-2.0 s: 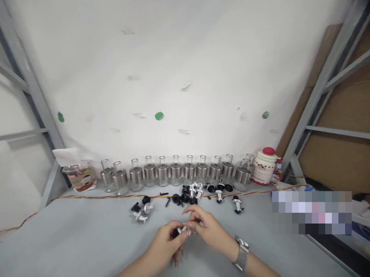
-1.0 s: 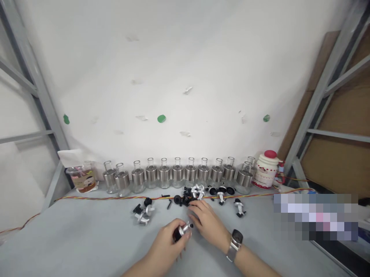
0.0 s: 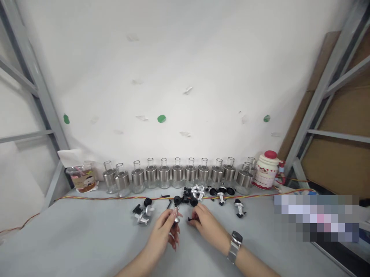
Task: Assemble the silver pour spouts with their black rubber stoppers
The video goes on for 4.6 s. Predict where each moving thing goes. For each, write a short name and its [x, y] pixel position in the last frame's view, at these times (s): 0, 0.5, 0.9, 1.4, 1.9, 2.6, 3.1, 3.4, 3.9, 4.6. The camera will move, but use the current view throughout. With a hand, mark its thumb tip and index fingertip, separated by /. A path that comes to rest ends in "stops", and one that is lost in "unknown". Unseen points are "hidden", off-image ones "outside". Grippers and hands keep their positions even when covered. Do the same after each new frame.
silver pour spout with black stopper: [176, 218] [176, 219] [176, 219] [181, 224] [179, 228] [179, 233] [179, 232] [179, 232] [180, 233] [176, 233]
thin black spout lever cap: [191, 219] [196, 211] [197, 216] [199, 217] [198, 216] [188, 228] [188, 228] [187, 227] [188, 224] [182, 223]
left hand: [177, 209]/[180, 216] [178, 209]/[182, 217] [185, 221]/[182, 221] [188, 224]/[182, 227] [179, 212]/[184, 228] [191, 232]/[185, 235] [189, 230]/[185, 236] [189, 229]/[185, 236] [184, 223]/[181, 232] [180, 215]/[179, 228]
right hand: [193, 221]/[194, 221] [194, 212]/[191, 210] [196, 205]/[197, 207] [196, 205]/[198, 208] [197, 207]/[198, 210] [191, 220]/[192, 222] [192, 222]/[195, 224] [192, 223]/[194, 224] [193, 228]/[186, 223] [191, 226]/[181, 228]

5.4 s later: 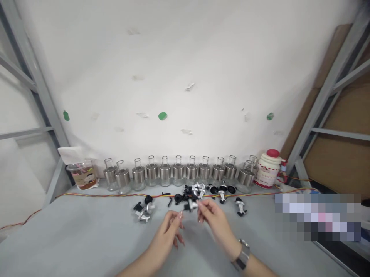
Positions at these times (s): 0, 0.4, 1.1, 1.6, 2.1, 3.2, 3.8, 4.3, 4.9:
silver pour spout with black stopper: [191, 205] [230, 187] [231, 204] stops
black rubber stopper: [195, 200] [195, 200] [195, 200] [195, 200] [195, 202] [184, 223] [184, 223] [180, 218] [180, 215]
silver pour spout: hidden hidden hidden hidden hidden [205, 194] [205, 194] [205, 196] [191, 214]
left hand: [181, 212]/[181, 219] [180, 212]/[184, 223] [180, 212]/[182, 222] [180, 213]/[182, 223] [180, 213]/[183, 223] [183, 230]/[187, 226] [184, 230]/[186, 218] [184, 221]/[181, 207] [178, 212]/[180, 221]
right hand: [200, 204]/[202, 210] [230, 185]/[233, 188] [208, 205]/[198, 194] [210, 203]/[205, 203] [202, 205]/[195, 194] [190, 216]/[189, 216] [207, 201]/[203, 199] [209, 198]/[211, 201] [193, 215]/[191, 210]

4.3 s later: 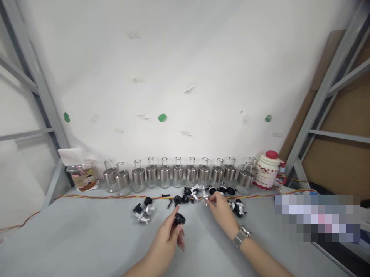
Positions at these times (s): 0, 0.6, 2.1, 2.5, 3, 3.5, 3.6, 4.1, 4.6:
black rubber stopper: [180, 219] [180, 217] [181, 230] [180, 229] [175, 225] [179, 233] [179, 234] [180, 229] [178, 232]
silver pour spout: [205, 198] [190, 216] [185, 228] [186, 229] [182, 225] [186, 231] [186, 233] [186, 228] [185, 232]
left hand: [183, 223]/[180, 209] [178, 214]/[180, 222] [180, 224]/[183, 231] [180, 225]/[183, 234] [177, 213]/[179, 231] [179, 220]/[183, 240] stops
right hand: [209, 200]/[211, 202] [192, 217]/[191, 212] [194, 230]/[190, 238] [188, 229]/[191, 236] [186, 235]/[182, 226] [193, 233]/[188, 239] [192, 235]/[189, 245] [188, 222]/[190, 237] [187, 247]/[187, 239]

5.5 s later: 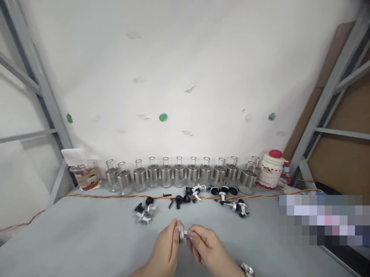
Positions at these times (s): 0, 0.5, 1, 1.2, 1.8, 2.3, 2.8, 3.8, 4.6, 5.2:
black rubber stopper: [179, 232] [176, 231] [178, 242] [178, 243] [181, 223] [177, 224] stops
silver pour spout: [184, 232] [183, 231] [184, 242] [183, 243] [188, 222] [187, 224] [187, 222] stops
left hand: [179, 229]/[184, 236] [179, 213]/[182, 237] [180, 225]/[184, 251] [177, 227]/[181, 253] [187, 229]/[185, 215] [185, 222]/[187, 223] [185, 222]/[185, 220] [185, 228]/[186, 217] [185, 224]/[185, 220] [186, 228]/[184, 217]
right hand: [188, 228]/[192, 249] [187, 236]/[185, 232] [195, 241]/[191, 252] [191, 243]/[191, 256] [192, 215]/[191, 232] [217, 198]/[216, 198] [216, 200]/[213, 201] [193, 218]/[192, 219] stops

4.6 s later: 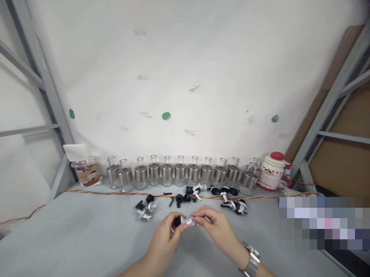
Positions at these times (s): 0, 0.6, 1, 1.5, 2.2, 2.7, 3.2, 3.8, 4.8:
left hand: [186, 222]/[186, 219] [186, 226]/[185, 215] [188, 228]/[186, 217] [189, 225]/[187, 219] [188, 219]/[187, 220] [187, 218]/[188, 219] [193, 226]/[189, 224] [191, 223]/[189, 223] [190, 226]/[187, 223]
right hand: [194, 217]/[192, 220] [196, 216]/[191, 218] [196, 216]/[191, 218] [196, 220]/[190, 220] [195, 218]/[189, 216] [194, 215]/[187, 213] [198, 212]/[192, 214] [196, 215]/[190, 217] [193, 233]/[186, 216]

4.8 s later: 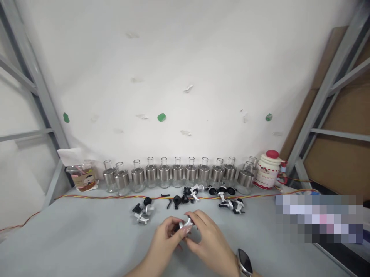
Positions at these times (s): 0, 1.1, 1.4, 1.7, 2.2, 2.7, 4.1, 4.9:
silver pour spout: hidden [195, 195] [195, 195] [195, 195] [199, 199] [201, 194] [198, 200] [183, 226]
black rubber stopper: [137, 209] [137, 209] [137, 209] [137, 209] [137, 209] [137, 209] [169, 209] [175, 225]
left hand: [188, 227]/[185, 225] [181, 217]/[182, 219] [180, 218]/[182, 220] [181, 219]/[182, 221] [181, 220]/[182, 222] [176, 215]/[178, 213] [169, 204]/[168, 205] [178, 210]/[177, 220]
right hand: [191, 235]/[183, 218] [200, 210]/[194, 200] [201, 206]/[197, 202] [201, 209]/[196, 202] [206, 205]/[203, 203] [202, 199]/[208, 198] [198, 204]/[200, 205] [189, 232]/[188, 235]

